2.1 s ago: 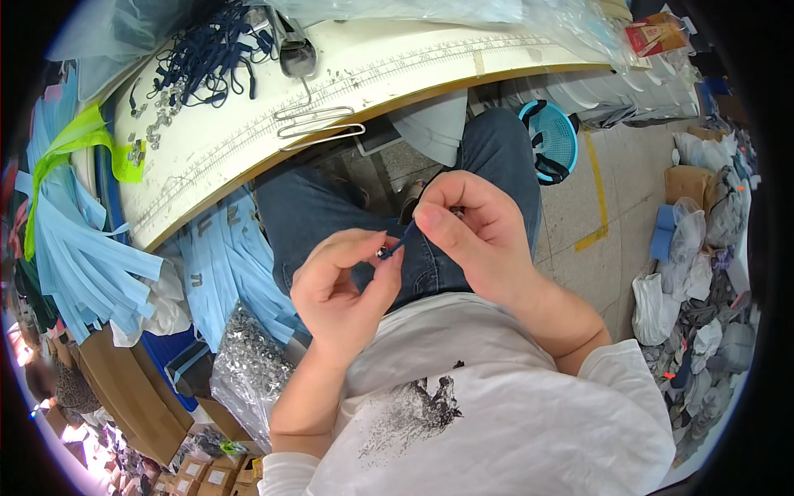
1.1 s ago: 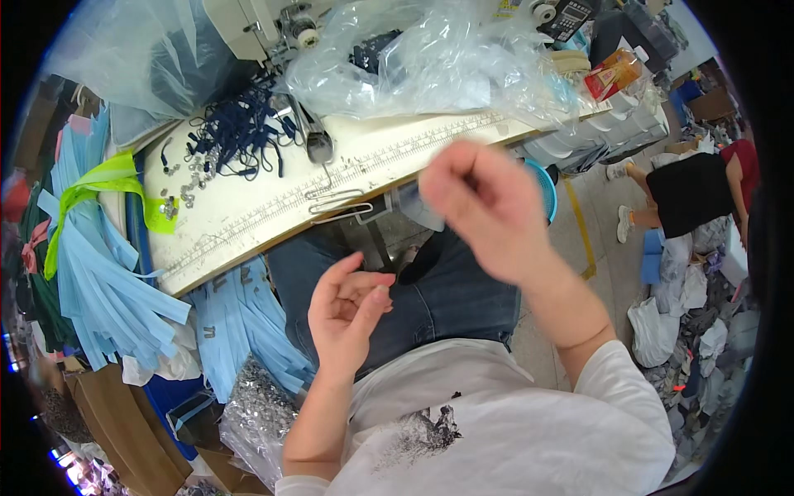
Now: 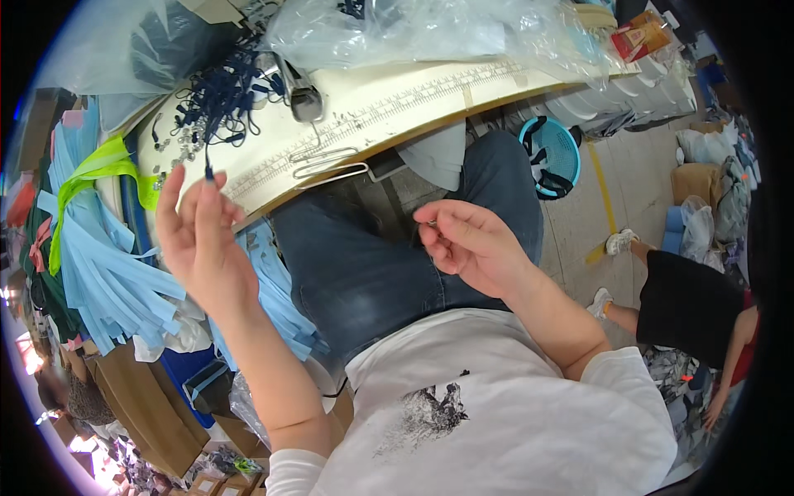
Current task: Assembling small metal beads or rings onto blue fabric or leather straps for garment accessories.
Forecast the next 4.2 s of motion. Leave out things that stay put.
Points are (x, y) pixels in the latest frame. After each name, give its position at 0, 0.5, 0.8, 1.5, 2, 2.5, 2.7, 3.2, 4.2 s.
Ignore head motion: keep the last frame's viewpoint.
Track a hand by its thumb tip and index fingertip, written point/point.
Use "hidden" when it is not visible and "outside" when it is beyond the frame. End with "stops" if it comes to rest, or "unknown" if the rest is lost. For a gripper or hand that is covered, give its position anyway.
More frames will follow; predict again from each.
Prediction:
navy zipper pull cord: (208, 169) (387, 268) (375, 264) (394, 274) (399, 268) (392, 269) (399, 276) (391, 284) (404, 258)
small metal zipper slider: (431, 223) (422, 247) (423, 248) (415, 256) (406, 265) (403, 257) (407, 259) (393, 271) hidden
left hand: (208, 193)/(195, 173) (374, 275)/(383, 264) (373, 261)/(381, 250) (382, 277)/(390, 276) (395, 276)/(397, 277) (403, 277)/(390, 256) (404, 276)/(399, 259) (398, 275)/(383, 264) (395, 277)/(387, 268)
right hand: (448, 213)/(427, 219) (438, 241)/(420, 239) (435, 243)/(420, 240) (428, 256)/(413, 250) (418, 275)/(405, 257) (417, 264)/(408, 251) (419, 265)/(411, 254) (423, 251)/(421, 239) (421, 261)/(421, 245)

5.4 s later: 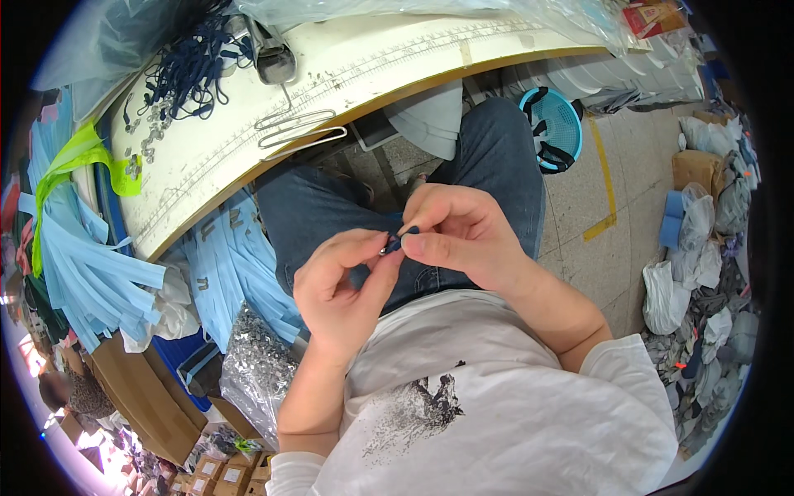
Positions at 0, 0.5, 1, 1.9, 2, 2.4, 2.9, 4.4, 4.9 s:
navy zipper pull cord: hidden hidden hidden hidden hidden hidden (201, 106) (383, 252) (391, 252)
small metal zipper slider: (383, 250) (380, 271) (387, 250) hidden hidden hidden hidden hidden hidden
small metal zipper slider: hidden hidden hidden hidden hidden hidden (430, 179) (390, 248) (395, 248)
left hand: (392, 256)/(378, 243) (396, 283)/(378, 266) (396, 257)/(383, 238) (327, 234)/(313, 203) (280, 209)/(265, 187) (216, 123)/(204, 123) (198, 93)/(189, 90) (378, 259)/(376, 245) (391, 265)/(383, 246)
right hand: (417, 245)/(417, 239) (410, 212)/(410, 220) (414, 224)/(419, 223) outside outside (467, 140)/(449, 152) (444, 169)/(422, 173) (404, 260)/(402, 245) (405, 249)/(395, 239)

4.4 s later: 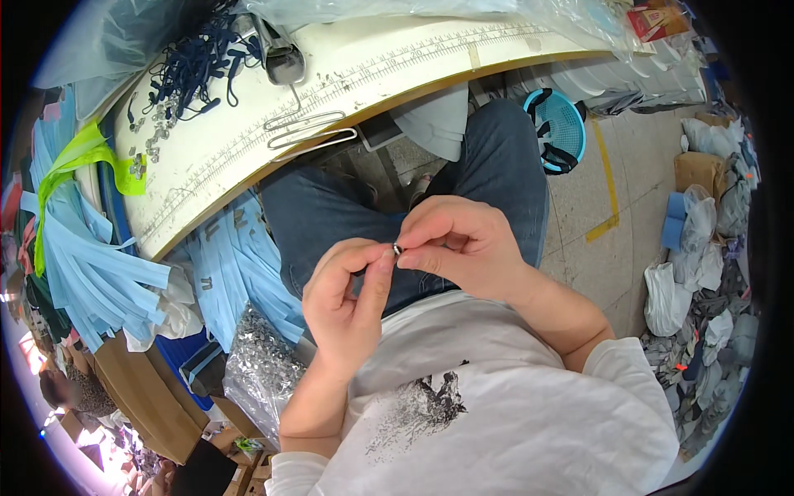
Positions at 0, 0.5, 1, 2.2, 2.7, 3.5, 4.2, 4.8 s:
navy zipper pull cord: (390, 253) (398, 253) hidden (403, 237) (399, 229) (398, 231) (406, 217) (401, 226)
left hand: (385, 260)/(383, 246) (398, 267)/(390, 248) (391, 257)/(382, 253) (388, 259)/(387, 243) (381, 249)/(385, 236) (382, 250)/(383, 236) (390, 254)/(382, 228) (396, 266)/(382, 244)
right hand: (411, 262)/(409, 247) (412, 250)/(402, 241) (409, 243)/(400, 234) (415, 241)/(419, 225) (412, 230)/(411, 212) (415, 232)/(406, 222) (427, 199)/(420, 198) (423, 206)/(419, 203)

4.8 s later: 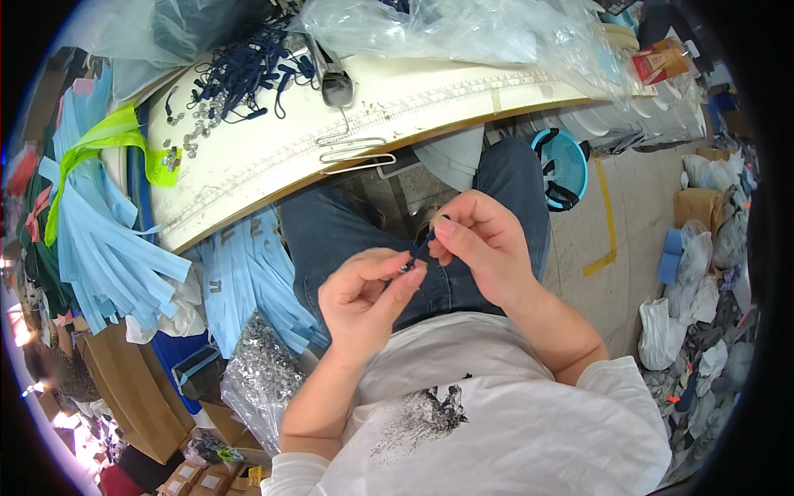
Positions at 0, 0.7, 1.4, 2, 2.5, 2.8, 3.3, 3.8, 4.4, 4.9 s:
navy zipper pull cord: (422, 246) outside outside stops
handful of metal zipper sliders: (197, 128) (197, 128) (197, 128) (197, 128) (197, 128) (197, 128) (172, 74) (166, 77) hidden hidden
left hand: (415, 280)/(406, 259) (201, 153)/(171, 141) (180, 186)/(175, 173) (177, 189)/(171, 177) (178, 161)/(167, 138) (177, 157)/(165, 142) (178, 157)/(157, 147) (189, 160)/(184, 157) (180, 171)/(176, 161) (182, 168)/(176, 160)
right hand: (446, 228)/(441, 225) outside (210, 169)/(208, 146) (181, 154)/(197, 134) (178, 139)/(199, 118) (166, 113)/(186, 103) (187, 35)/(180, 61) (180, 42)/(168, 64) (195, 146)/(220, 126) (190, 123)/(216, 115)

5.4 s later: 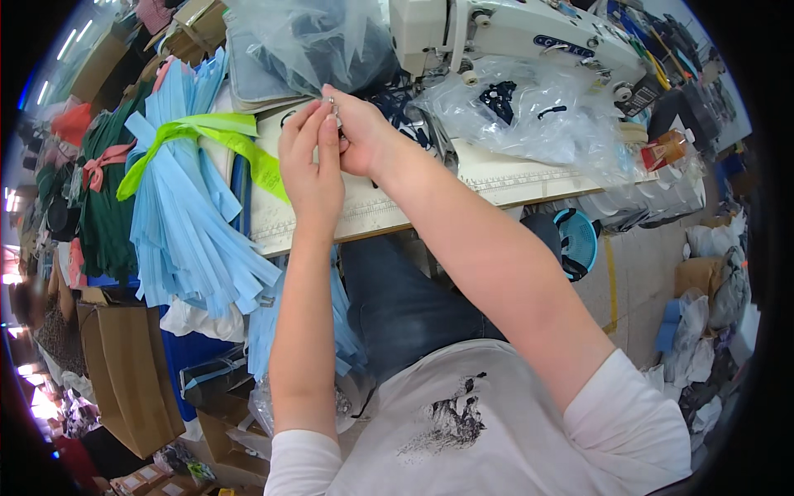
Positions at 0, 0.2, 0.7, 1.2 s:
handful of metal zipper sliders: (336, 118) (360, 121) (486, 249) (521, 312)
left hand: (335, 124)/(324, 106) (363, 139)/(353, 117) (489, 271)/(490, 258) (372, 179)/(358, 181)
right hand: (327, 85)/(324, 105) (349, 88)/(343, 115) (492, 209)/(476, 234) (505, 282)/(502, 302)

